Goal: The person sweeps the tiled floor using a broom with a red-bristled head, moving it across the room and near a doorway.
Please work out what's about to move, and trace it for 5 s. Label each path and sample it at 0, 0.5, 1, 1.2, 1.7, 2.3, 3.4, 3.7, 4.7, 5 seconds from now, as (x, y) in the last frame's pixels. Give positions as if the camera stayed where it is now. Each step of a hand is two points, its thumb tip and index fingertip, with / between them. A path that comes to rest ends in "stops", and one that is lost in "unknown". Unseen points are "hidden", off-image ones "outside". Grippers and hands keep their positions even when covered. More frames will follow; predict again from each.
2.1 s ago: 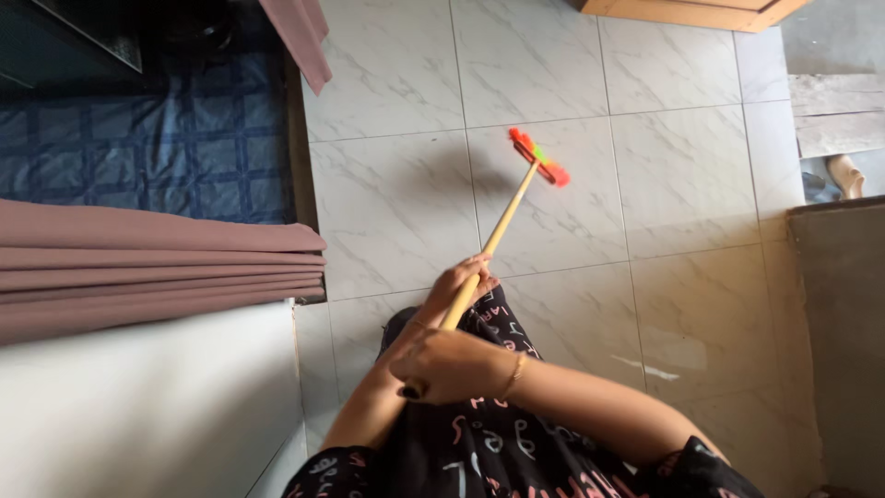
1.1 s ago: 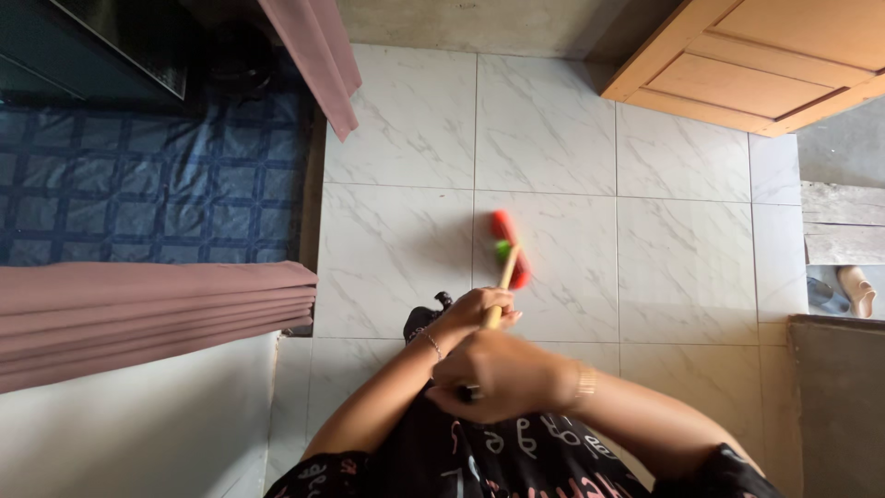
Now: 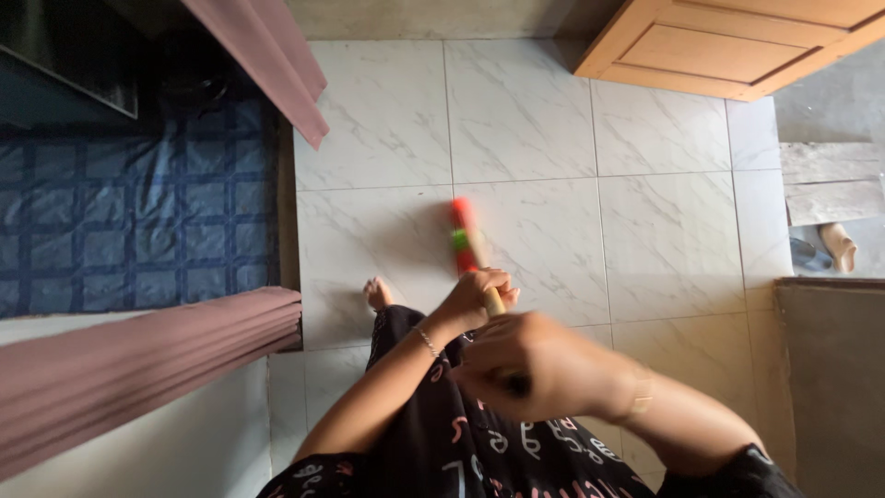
broom with red bristles and yellow handle: (484, 277) (431, 200) (312, 183) (389, 163) (386, 124) (324, 136) (339, 35) (445, 1) outside outside
left hand: (514, 295)/(494, 299) (459, 229)/(447, 236) (389, 227)/(364, 230) (436, 215)/(418, 219) (417, 177)/(402, 172) (396, 190)/(393, 188) (405, 80)/(393, 90) (497, 65)/(482, 73) outside outside
right hand: (477, 386)/(498, 389) (348, 297)/(379, 285) (346, 205)/(369, 220) (325, 217)/(352, 233) (271, 184)/(284, 170) (355, 120)/(368, 140) outside outside outside outside

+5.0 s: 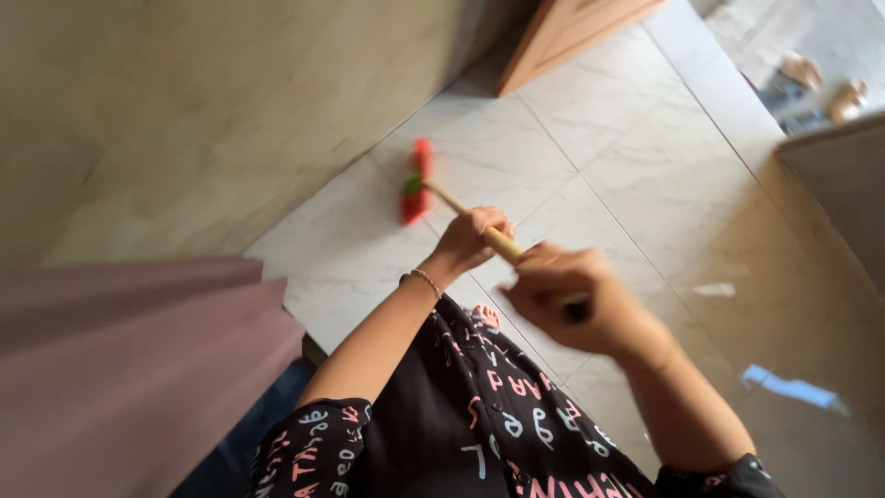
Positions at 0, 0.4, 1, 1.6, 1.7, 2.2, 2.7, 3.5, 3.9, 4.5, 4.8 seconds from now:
broom with red bristles and yellow handle: (463, 213) (509, 219) (439, 295) (539, 242) (540, 237) (456, 293) (580, 227) (499, 237) (625, 118) (683, 46) (589, 113)
left hand: (508, 228)/(497, 236) (495, 261)/(491, 251) (434, 304)/(433, 301) (515, 278)/(501, 276) (516, 272)/(500, 270) (444, 298)/(445, 296) (562, 256)/(545, 254) (486, 258)/(477, 254) (591, 180)/(582, 179) (637, 128)/(623, 117) (543, 174)/(542, 168)
right hand: (511, 290)/(525, 303) (410, 350)/(414, 344) (492, 278)/(502, 299) (415, 359)/(436, 357) (415, 366)/(446, 359) (497, 272)/(523, 298) (508, 310)/(527, 314) (579, 229)/(580, 241) (647, 172)/(674, 193) (678, 118)/(715, 117) (696, 54)/(711, 93)

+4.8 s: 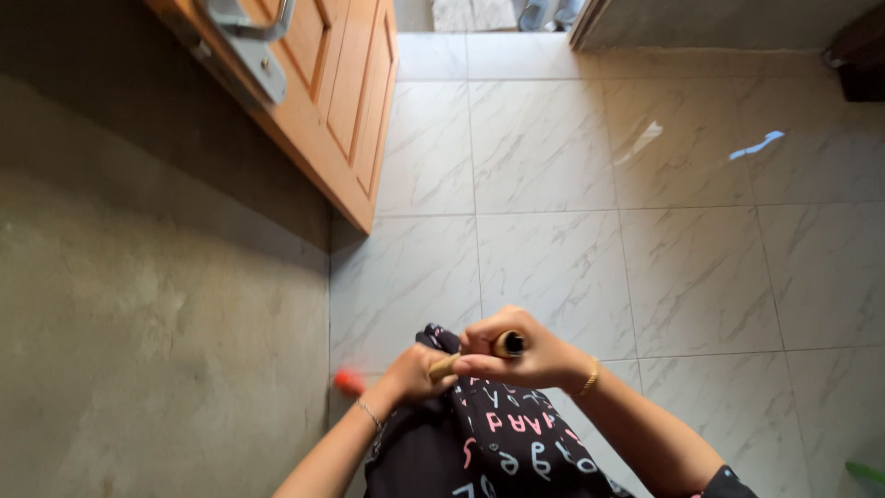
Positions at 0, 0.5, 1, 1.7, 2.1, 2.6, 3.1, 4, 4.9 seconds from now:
broom with red bristles and yellow handle: (436, 369) (441, 248) (479, 279) (507, 214) (685, 301) (688, 344) (568, 177) (608, 103) (495, 118)
left hand: (455, 381)/(449, 375) (450, 271)/(440, 275) (500, 260)/(491, 263) (518, 242)/(503, 246) (678, 317)/(678, 298) (667, 355)/(668, 342) (572, 230)/(558, 224) (610, 167)/(609, 163) (502, 151)/(495, 155)
right hand: (458, 378)/(497, 369) (385, 381)/(411, 369) (459, 318)/(496, 315) (497, 345)/(515, 343) (757, 334)/(787, 338) (687, 330)/(722, 349) (596, 287)/(620, 286) (680, 41)/(689, 75) (520, 19)/(526, 40)

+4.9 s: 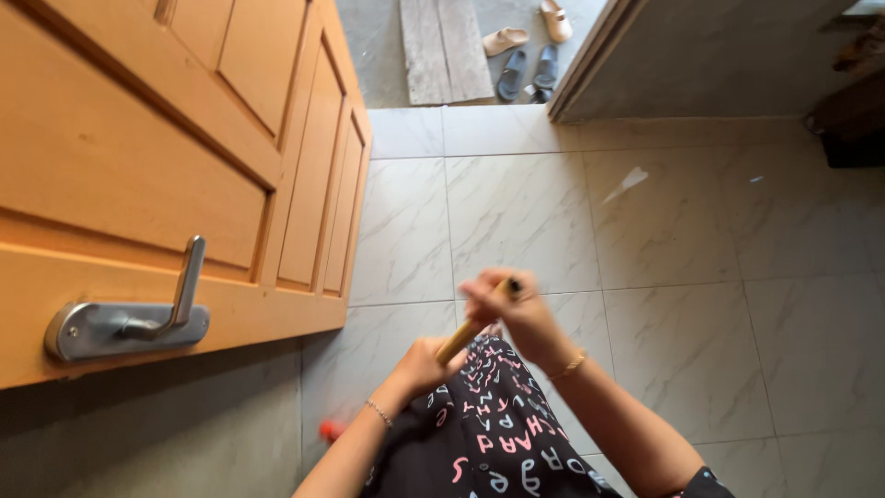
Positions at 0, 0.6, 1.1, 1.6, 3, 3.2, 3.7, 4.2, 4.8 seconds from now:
broom with red bristles and yellow handle: (448, 350) (434, 214) (476, 234) (479, 208) (430, 97) (461, 87) (524, 190) (451, 108) (533, 128)
left hand: (463, 352)/(456, 352) (455, 232)/(445, 237) (496, 258)/(494, 239) (490, 225)/(493, 210) (450, 140)/(436, 143) (487, 146)/(474, 140) (533, 230)/(546, 230) (466, 169)/(457, 165) (541, 182)/(553, 179)
right hand: (467, 286)/(475, 306) (431, 294)/(459, 290) (515, 250)/(550, 245) (511, 159)/(520, 178) (405, 144)/(428, 154) (446, 138)/(468, 148) (451, 111)/(478, 131) (447, 127)/(453, 138) (525, 65)/(542, 91)

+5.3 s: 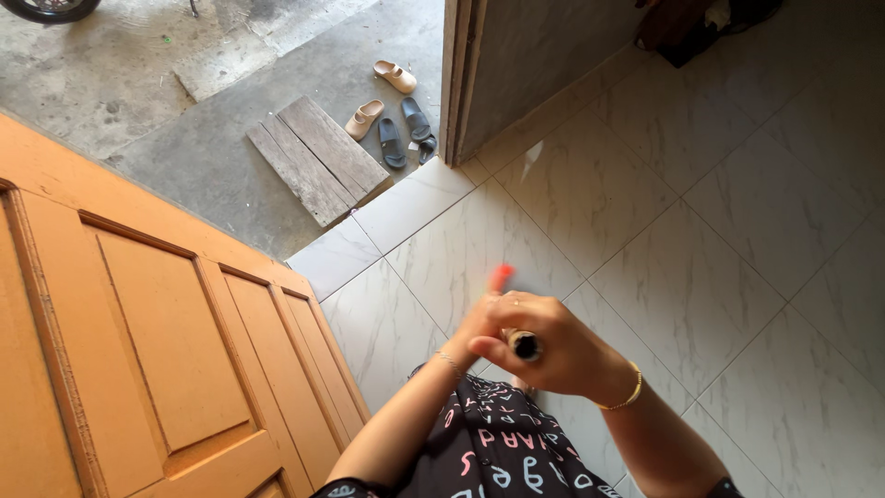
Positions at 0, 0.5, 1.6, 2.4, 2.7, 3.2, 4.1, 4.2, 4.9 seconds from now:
broom with red bristles and yellow handle: (510, 318) (394, 279) (444, 303) (733, 466) (749, 471) (567, 371) outside (786, 491) (788, 379)
left hand: (520, 310)/(527, 308) (432, 296)/(421, 302) (474, 309)/(471, 304) (693, 463)/(683, 457) (723, 474)/(716, 465) (577, 396)/(573, 392) outside outside/(733, 488) (777, 427)/(761, 414)
right hand: (479, 350)/(495, 341) (443, 363)/(456, 364) (507, 331)/(511, 342) (674, 458)/(711, 477) outside (685, 476)/(684, 486) outside outside outside

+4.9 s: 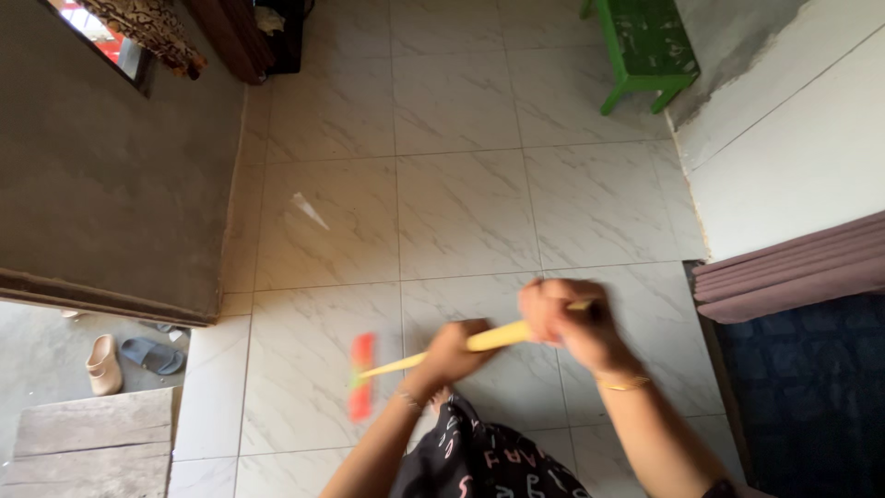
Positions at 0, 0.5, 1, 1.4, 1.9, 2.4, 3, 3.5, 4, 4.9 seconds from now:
broom with red bristles and yellow handle: (431, 356) (506, 287) (416, 312) (615, 239) (689, 201) (515, 258) (675, 126) (545, 157) (582, 124) (614, 100)
left hand: (499, 348)/(489, 343) (541, 316)/(534, 314) (465, 306)/(460, 305) (659, 261)/(646, 256) (695, 245)/(688, 242) (537, 281)/(532, 282) (660, 191)/(654, 190) (548, 189)/(541, 191) (610, 150)/(598, 153) (607, 138)/(599, 139)
right hand: (548, 308)/(558, 332) (459, 312)/(486, 315) (515, 271)/(521, 287) (802, 163)/(817, 196) (744, 209)/(771, 219) (635, 228)/(636, 245) (628, 123)/(652, 128) (610, 95)/(614, 109) (684, 64)/(680, 72) (701, 33)/(695, 47)

